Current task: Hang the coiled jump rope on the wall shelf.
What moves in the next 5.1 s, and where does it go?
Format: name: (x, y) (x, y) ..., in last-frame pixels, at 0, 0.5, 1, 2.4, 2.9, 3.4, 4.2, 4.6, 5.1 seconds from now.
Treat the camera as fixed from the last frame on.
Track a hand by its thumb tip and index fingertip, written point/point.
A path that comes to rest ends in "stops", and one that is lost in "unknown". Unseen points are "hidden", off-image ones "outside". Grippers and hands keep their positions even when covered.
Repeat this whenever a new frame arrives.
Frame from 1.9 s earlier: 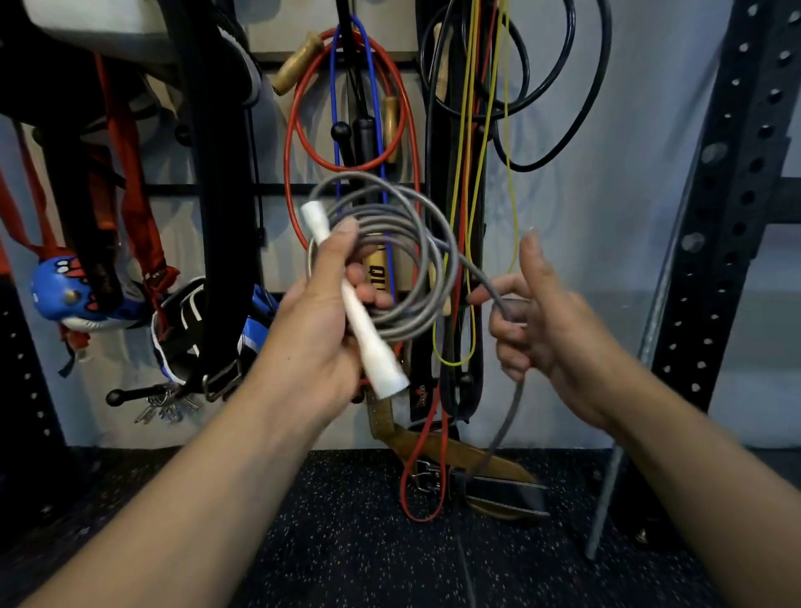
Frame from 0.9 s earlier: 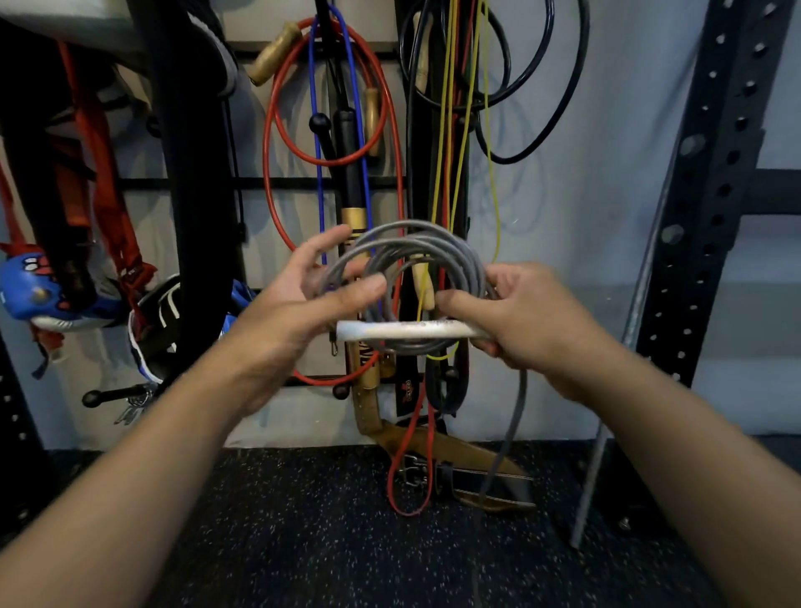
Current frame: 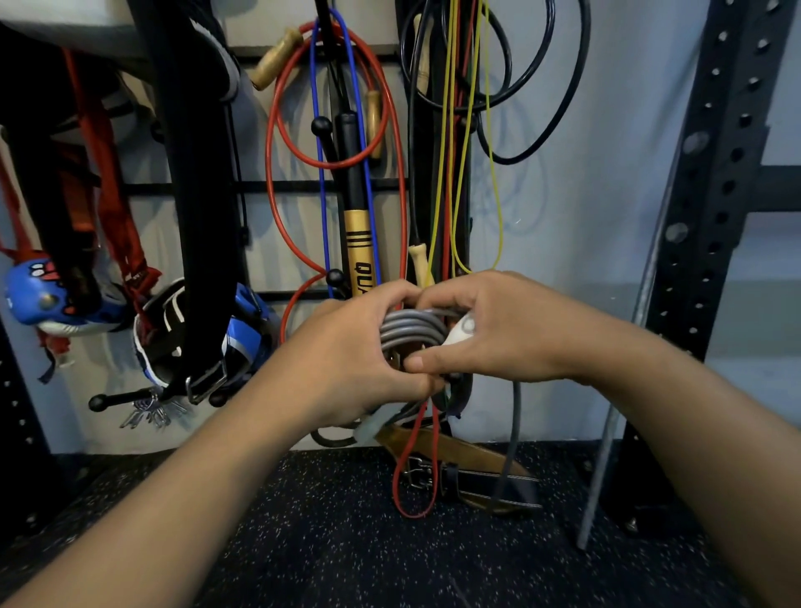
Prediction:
gray jump rope with white handle: (403, 357) (398, 346) (382, 280) (422, 349) (372, 238) (407, 249) (419, 417) (416, 361) (392, 300)
left hand: (449, 387)/(444, 317) (427, 310)/(413, 280) (373, 245)/(370, 246) (435, 326)/(415, 341) (347, 223)/(385, 267) (409, 253)/(406, 259) (483, 408)/(475, 309) (427, 295)/(421, 281) (351, 250)/(370, 259)
right hand: (405, 365)/(416, 341) (461, 211)/(448, 265) (408, 246)/(400, 282) (450, 243)/(466, 293) (431, 231)/(381, 271) (437, 264)/(445, 302) (415, 362)/(439, 321) (495, 186)/(471, 276) (419, 252)/(410, 280)

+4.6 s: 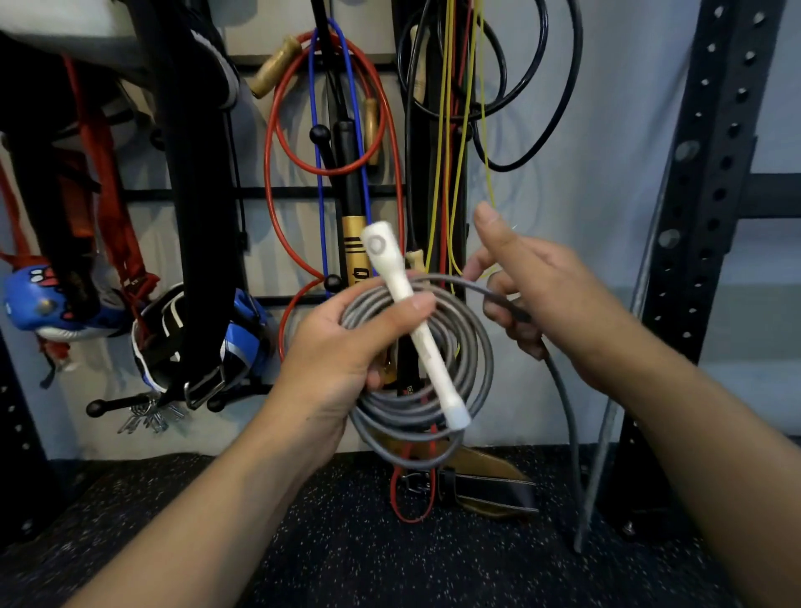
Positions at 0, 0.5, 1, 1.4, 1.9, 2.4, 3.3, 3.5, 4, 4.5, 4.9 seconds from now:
gray jump rope with white handle: (413, 367) (390, 307) (424, 321) (424, 378) (424, 356) (409, 315) (380, 300) (357, 177) outside outside outside
left hand: (423, 303)/(418, 289) (350, 259)/(368, 266) (382, 309)/(383, 288) (442, 403)/(437, 286) (422, 338)/(418, 346) (384, 294)/(399, 329) (342, 267)/(358, 284) (316, 132)/(339, 140) outside outside outside
right hand: (488, 198)/(467, 284) (416, 261)/(407, 288) (447, 276)/(448, 295) (399, 331)/(423, 316) (451, 249)/(453, 293) (416, 282)/(425, 328) (402, 285)/(398, 309) (383, 168)/(380, 212) outside outside outside

